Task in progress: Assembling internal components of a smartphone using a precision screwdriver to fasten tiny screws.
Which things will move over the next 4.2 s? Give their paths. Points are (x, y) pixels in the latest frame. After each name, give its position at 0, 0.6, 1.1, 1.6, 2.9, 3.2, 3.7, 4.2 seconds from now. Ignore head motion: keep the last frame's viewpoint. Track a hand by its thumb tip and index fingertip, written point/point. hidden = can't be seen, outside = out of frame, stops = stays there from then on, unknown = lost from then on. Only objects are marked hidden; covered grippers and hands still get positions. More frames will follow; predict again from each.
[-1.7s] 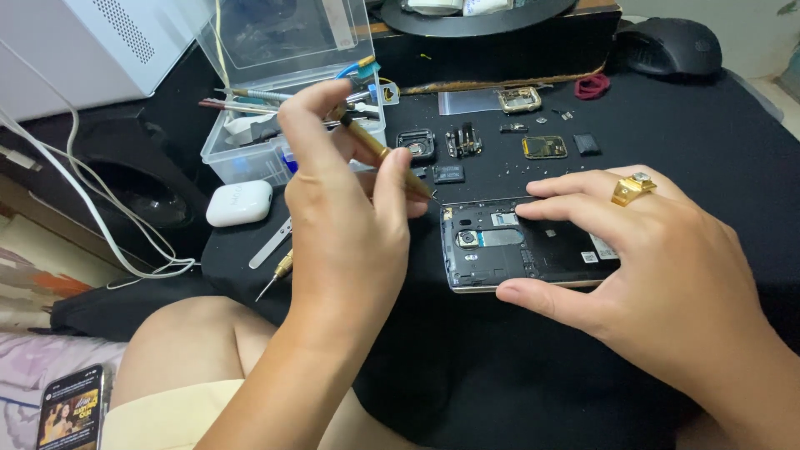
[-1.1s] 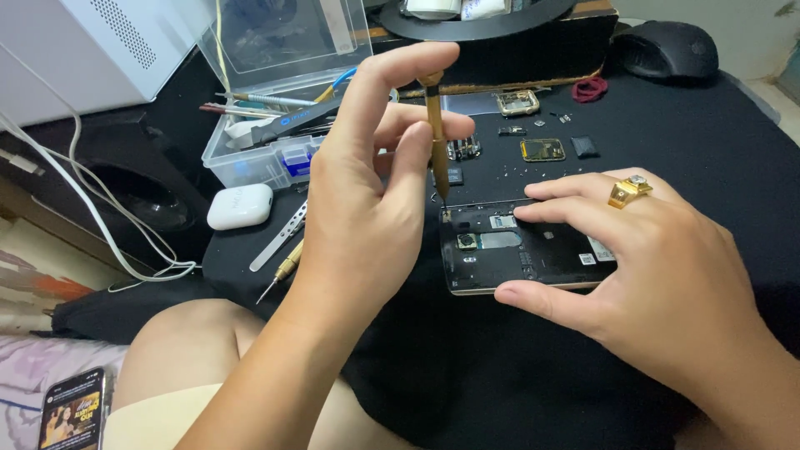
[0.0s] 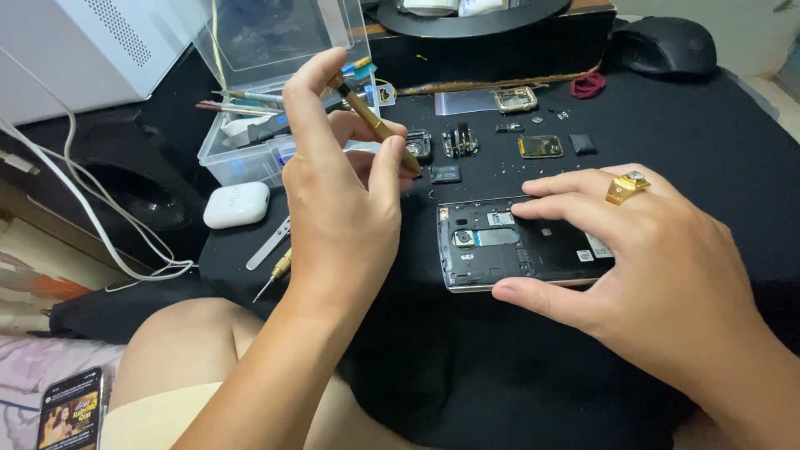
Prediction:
gold precision screwdriver with black band: (379, 127) (378, 139) (383, 138) (462, 163) (440, 149) (446, 150) (467, 150) (472, 149)
left hand: (393, 139)/(331, 52) (387, 141)/(332, 64) (395, 141)/(321, 58) (468, 169)/(408, 84) (453, 156)/(415, 47) (456, 163)/(424, 51) (485, 158)/(476, 61) (468, 145)/(488, 58)
right hand: (507, 296)/(524, 221) (507, 294)/(527, 219) (509, 293)/(526, 218) (534, 257)/(540, 237) (507, 296)/(524, 233) (506, 296)/(523, 234) (503, 298)/(525, 233) (507, 294)/(532, 231)

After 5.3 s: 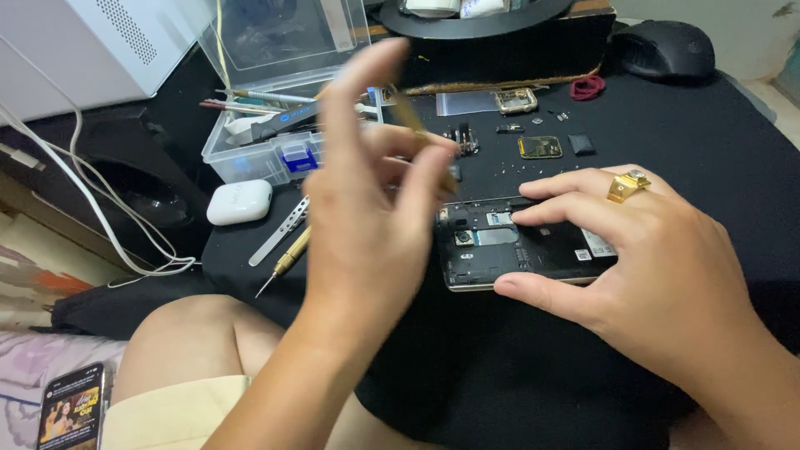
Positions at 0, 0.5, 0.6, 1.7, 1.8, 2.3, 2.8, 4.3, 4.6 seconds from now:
gold precision screwdriver with black band: (421, 140) (381, 133) (382, 134) (467, 161) (467, 162) (469, 162) (459, 158) (556, 186) (542, 191)
left hand: (446, 150)/(385, 43) (396, 138)/(335, 59) (397, 138)/(340, 62) (470, 164)/(416, 87) (470, 167)/(416, 87) (477, 166)/(418, 86) (470, 162)/(404, 79) (537, 226)/(601, 114) (570, 216)/(590, 113)
right hand: (507, 288)/(528, 233) (507, 286)/(529, 233) (507, 287)/(529, 233) (537, 241)/(540, 230) (539, 242)/(542, 231) (537, 245)/(546, 238) (540, 245)/(536, 233) (553, 236)/(564, 223) (566, 239)/(561, 221)

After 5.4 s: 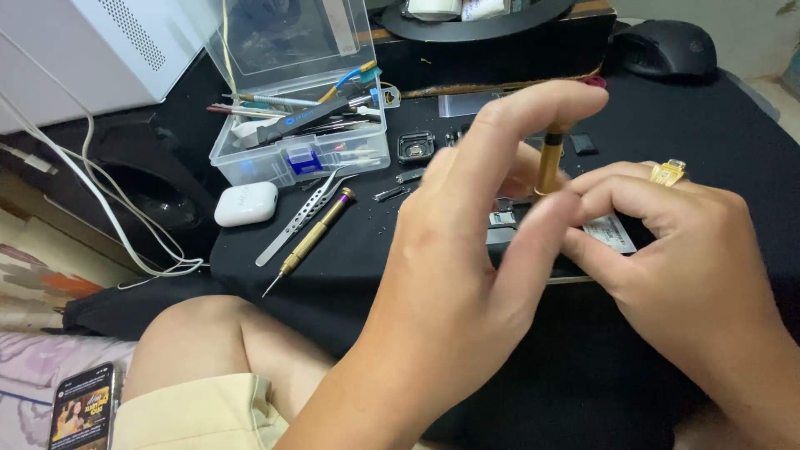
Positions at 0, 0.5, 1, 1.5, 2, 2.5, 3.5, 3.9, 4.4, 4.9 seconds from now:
gold precision screwdriver with black band: (548, 176) (557, 183) (539, 178) (489, 161) (502, 167) (411, 194) (452, 201) (452, 199) (445, 193) (454, 195)
left hand: (562, 217)/(586, 104) (539, 211)/(598, 102) (541, 213)/(563, 86) (506, 169)/(441, 76) (515, 176)/(464, 79) (433, 204)/(370, 100) (455, 221)/(451, 115) (466, 209)/(464, 115) (463, 203)/(452, 108) (466, 217)/(465, 108)
right hand: (571, 246)/(584, 241) (566, 248)/(559, 218) (558, 247)/(562, 244) (549, 260)/(561, 245) (549, 259)/(561, 242) (524, 305)/(531, 240) (521, 307)/(528, 245) stops

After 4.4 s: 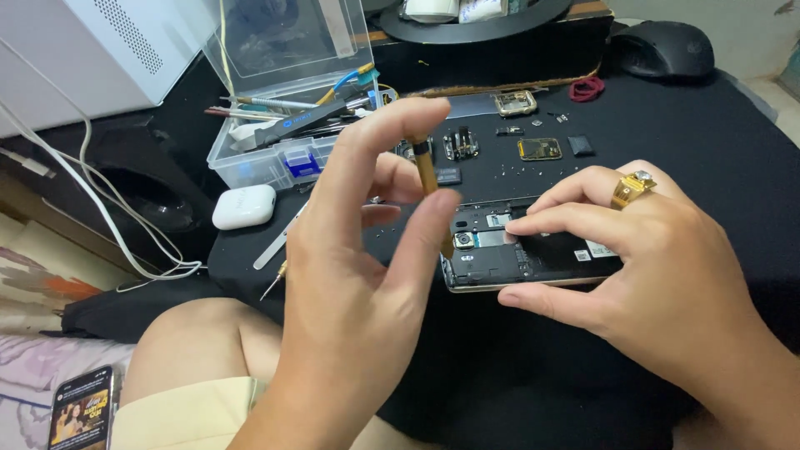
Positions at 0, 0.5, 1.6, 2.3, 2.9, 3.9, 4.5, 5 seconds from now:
gold precision screwdriver with black band: (432, 194) (441, 196) (388, 186) (381, 189) (370, 167) (413, 135) (449, 132) (446, 132)
black smartphone with back cover removed: (554, 244) (553, 243) (572, 237) (589, 214) (572, 228) (573, 229) (576, 229) (580, 227)
left hand: (451, 204)/(437, 110) (454, 217)/(450, 110) (391, 179)/(353, 99) (384, 181)/(344, 104) (383, 165)/(317, 92) (428, 135)/(377, 52) (468, 151)/(442, 34) (452, 145)/(437, 38)
right hand: (515, 304)/(518, 244) (512, 303)/(517, 243) (527, 296)/(503, 177) (656, 202)/(698, 135) (608, 281)/(648, 191) (479, 280)/(485, 215) stops

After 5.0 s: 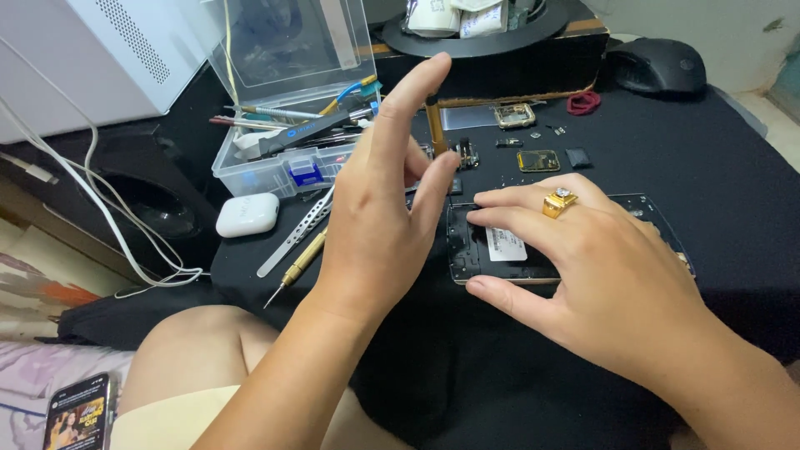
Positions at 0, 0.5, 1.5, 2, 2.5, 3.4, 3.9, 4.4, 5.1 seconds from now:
gold precision screwdriver with black band: (440, 148) (435, 148) (416, 146) (397, 140) (407, 166) (436, 162) (434, 162) (432, 166) (387, 149)
left hand: (446, 159)/(431, 61) (444, 162)/(421, 63) (436, 158)/(413, 115) (417, 142)/(391, 113) (428, 176)/(371, 90) (448, 185)/(425, 82) (440, 188)/(415, 81) (443, 197)/(406, 82) (401, 161)/(322, 59)

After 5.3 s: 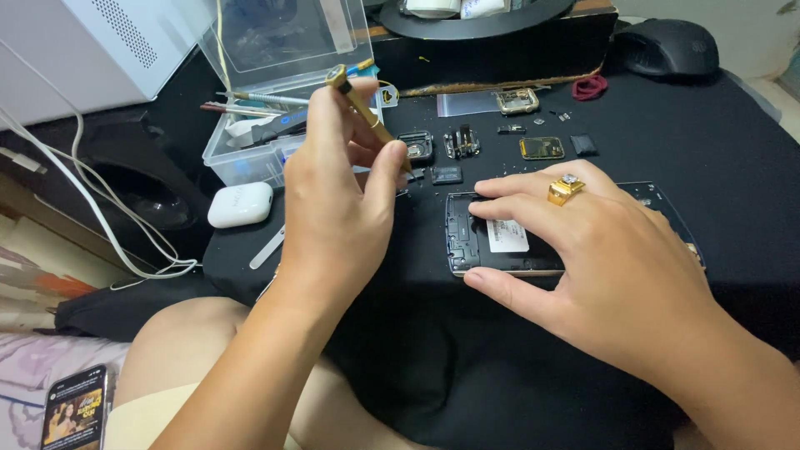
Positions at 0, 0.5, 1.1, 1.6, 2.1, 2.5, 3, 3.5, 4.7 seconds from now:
gold precision screwdriver with black band: (378, 129) (374, 128) (401, 170) (435, 166) (432, 158) (427, 164) (394, 129) (405, 128) (414, 194)
left hand: (393, 150)/(372, 86) (399, 143)/(351, 65) (412, 183)/(351, 80) (435, 199)/(422, 76) (439, 196)/(415, 67) (451, 200)/(402, 72) (407, 153)/(349, 36) (412, 150)/(377, 40) (430, 216)/(369, 99)

